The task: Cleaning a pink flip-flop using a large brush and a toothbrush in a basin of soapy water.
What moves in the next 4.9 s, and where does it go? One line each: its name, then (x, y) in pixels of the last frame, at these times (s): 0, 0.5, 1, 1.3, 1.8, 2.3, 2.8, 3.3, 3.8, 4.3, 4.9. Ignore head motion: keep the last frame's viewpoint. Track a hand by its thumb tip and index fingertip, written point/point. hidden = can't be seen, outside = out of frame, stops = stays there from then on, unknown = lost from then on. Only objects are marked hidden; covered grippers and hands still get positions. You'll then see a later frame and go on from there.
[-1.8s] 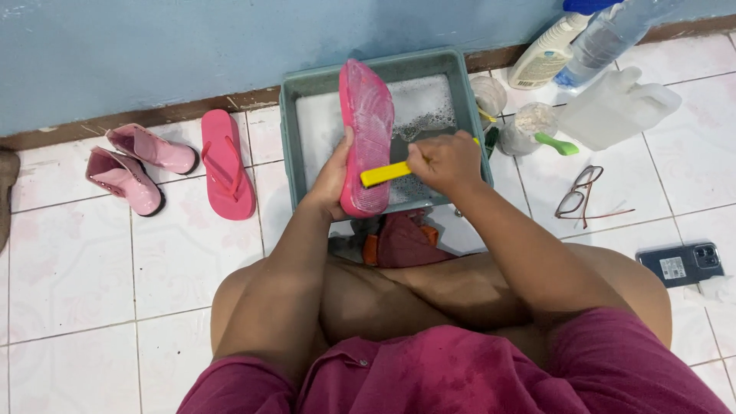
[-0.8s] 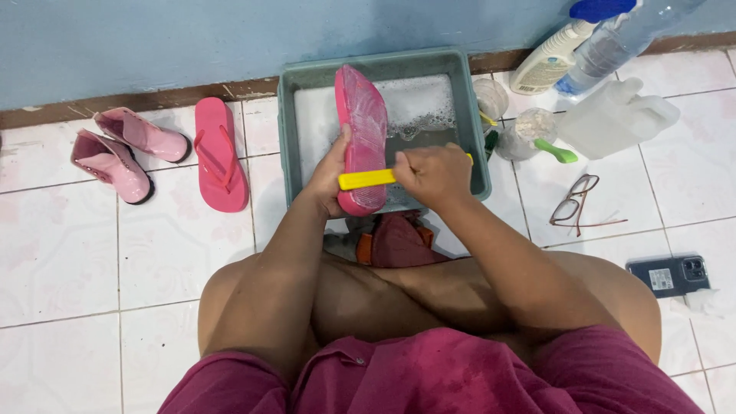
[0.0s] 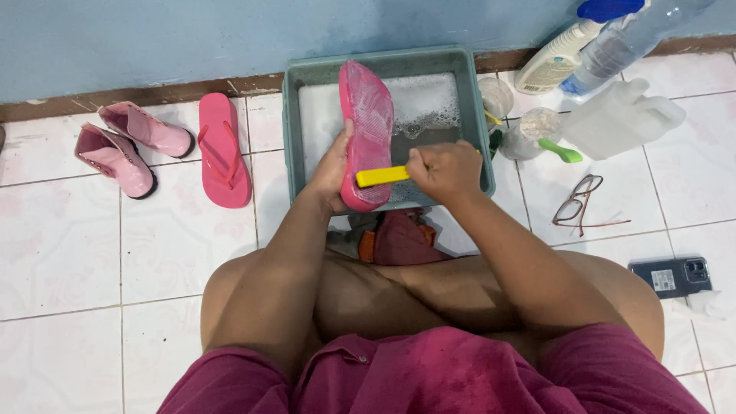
pink flip-flop: (368, 135) (362, 128) (324, 120) (307, 121) (297, 116) (341, 121) (376, 123) (372, 123) (380, 128) (374, 124) (331, 112)
yellow scrub brush: (419, 169) (421, 150) (400, 173) (398, 160) (414, 163) (429, 151) (409, 161) (414, 176) (437, 146) (414, 160) (422, 151)
left hand: (351, 120)/(383, 133) (342, 113)/(378, 125) (325, 121)/(334, 114) (313, 124)/(318, 117) (298, 124)/(313, 113) (332, 122)/(360, 121) (364, 128)/(389, 129) (358, 124)/(393, 132) (365, 123)/(395, 137) (354, 118)/(396, 132) (332, 124)/(353, 117)
right hand: (412, 150)/(432, 178) (424, 130)/(439, 162) (397, 147)/(417, 180) (403, 140)/(418, 173) (417, 141)/(434, 175) (424, 133)/(438, 160) (407, 140)/(420, 170) (404, 157)/(425, 179) (431, 127)/(443, 153) (411, 139)/(423, 168) (421, 130)/(436, 160)

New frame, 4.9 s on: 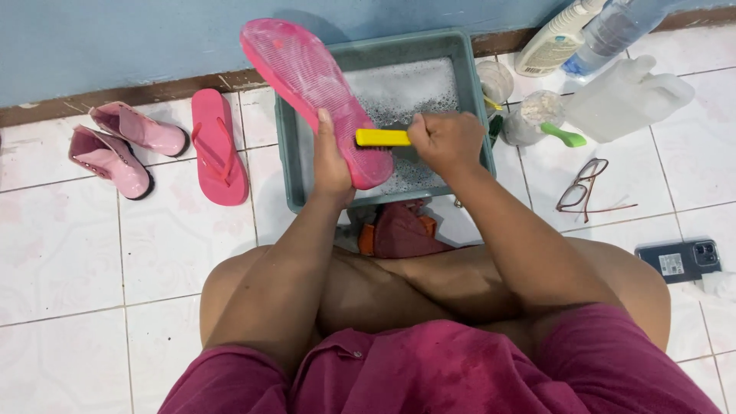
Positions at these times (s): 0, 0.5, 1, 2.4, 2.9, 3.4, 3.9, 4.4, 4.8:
pink flip-flop: (322, 101) (286, 102) (292, 102) (336, 102) (350, 105) (378, 126) (376, 130) (384, 129) (388, 132)
yellow scrub brush: (419, 138) (395, 163) (417, 146) (420, 146) (413, 138) (397, 169) (420, 150) (417, 137) (409, 146)
left hand: (323, 114)/(346, 105) (299, 125)/(312, 109) (288, 111)/(318, 99) (322, 107)/(361, 111) (337, 99)/(370, 108) (370, 111)/(393, 119) (365, 114)/(394, 129) (375, 118)/(399, 135) (376, 125)/(401, 138)
right hand: (418, 117)/(434, 147) (395, 136)/(413, 174) (413, 125)/(428, 153) (414, 126)/(435, 153) (414, 116)/(432, 149) (383, 152)/(408, 172) (410, 131)/(425, 153) (414, 119)/(429, 149) (403, 130)/(420, 150)

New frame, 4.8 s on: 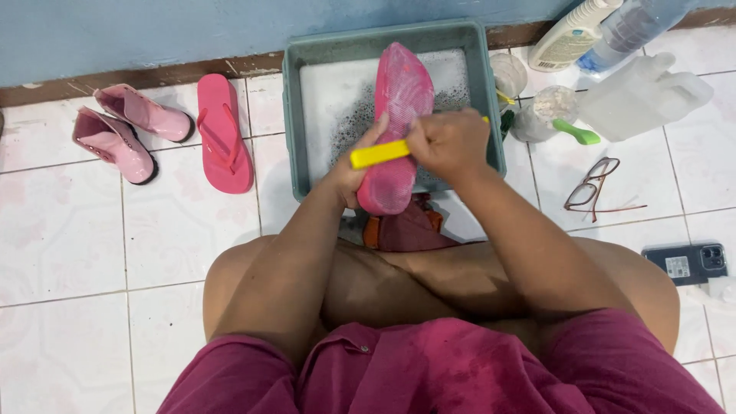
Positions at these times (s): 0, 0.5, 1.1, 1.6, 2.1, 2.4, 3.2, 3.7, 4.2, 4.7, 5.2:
pink flip-flop: (398, 128) (375, 114) (385, 112) (375, 108) (374, 114) (369, 114) (370, 110) (355, 107) (381, 118) (360, 107) (347, 98)
yellow scrub brush: (419, 143) (413, 165) (421, 144) (412, 165) (430, 137) (413, 162) (412, 157) (431, 136) (426, 129) (409, 161) (432, 137)
left hand: (386, 121)/(410, 135) (361, 96)/(397, 116) (372, 100)/(400, 116) (358, 94)/(388, 107) (357, 96)/(379, 110) (355, 95)/(377, 107) (357, 90)/(387, 100) (339, 80)/(365, 91) (362, 93)/(386, 110) (340, 88)/(381, 100) (328, 76)/(368, 90)
right hand: (414, 126)/(429, 147) (402, 145)/(425, 167) (416, 120)/(433, 152) (403, 146)/(416, 164) (433, 113)/(445, 146) (405, 135)/(425, 168) (405, 129)/(424, 166) (430, 117)/(445, 147) (428, 109)/(437, 144) (404, 131)/(420, 168) (428, 116)/(444, 147)

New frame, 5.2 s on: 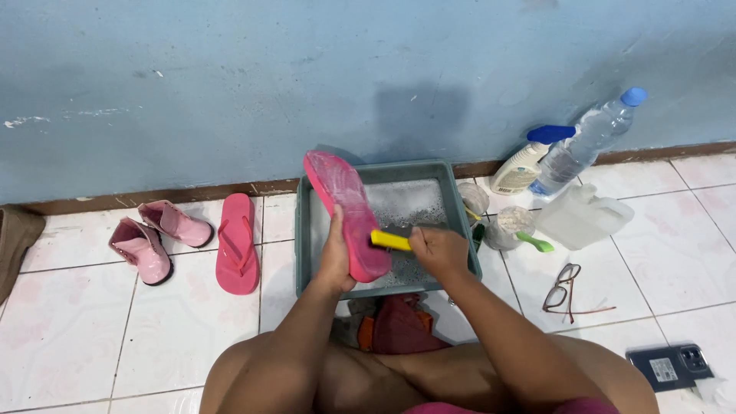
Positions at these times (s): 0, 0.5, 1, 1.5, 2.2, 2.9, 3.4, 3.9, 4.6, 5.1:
pink flip-flop: (351, 215) (361, 214) (357, 204) (329, 202) (314, 197) (340, 193) (346, 200) (348, 202) (363, 208) (364, 214)
yellow scrub brush: (417, 246) (408, 234) (406, 254) (414, 247) (394, 254) (385, 211) (379, 246) (407, 222) (395, 227) (430, 204)
left hand: (338, 200)/(367, 209) (354, 202)/(366, 203) (348, 197)/(357, 199) (307, 194)/(345, 193) (285, 191)/(331, 191) (320, 197)/(355, 198) (323, 196)/(363, 197) (325, 198)/(363, 204) (345, 203)/(376, 209) (346, 207)/(374, 209)
right hand: (414, 229)/(429, 254) (412, 219)/(419, 249) (402, 231)/(416, 262) (412, 228)/(429, 257) (383, 236)/(400, 256) (385, 195)/(394, 223) (367, 230)/(388, 249) (398, 210)/(411, 228) (386, 213)/(399, 229) (431, 186)/(438, 209)

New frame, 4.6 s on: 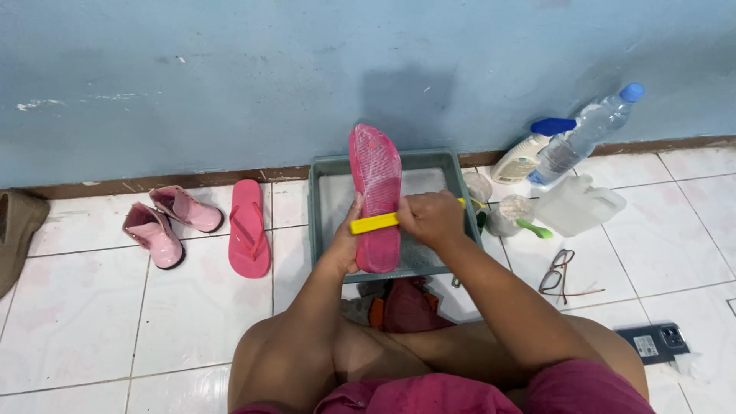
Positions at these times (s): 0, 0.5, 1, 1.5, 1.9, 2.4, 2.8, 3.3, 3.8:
yellow scrub brush: (407, 216) (440, 195) (425, 192) (398, 220) (402, 220) (425, 217) (428, 211) (437, 190) (418, 197)
left hand: (360, 193)/(388, 199) (363, 197)/(388, 199) (375, 201)/(398, 205) (361, 196)/(390, 201) (344, 190)/(376, 198) (350, 191)/(379, 193) (356, 191)/(389, 198) (353, 188)/(388, 198) (363, 200)/(391, 208)
right hand: (400, 202)/(411, 218) (441, 177)/(446, 199) (424, 177)/(433, 200) (389, 204)/(403, 221) (394, 206)/(411, 223) (416, 203)/(431, 221) (423, 195)/(433, 215) (440, 172)/(447, 197) (419, 181)/(426, 198)

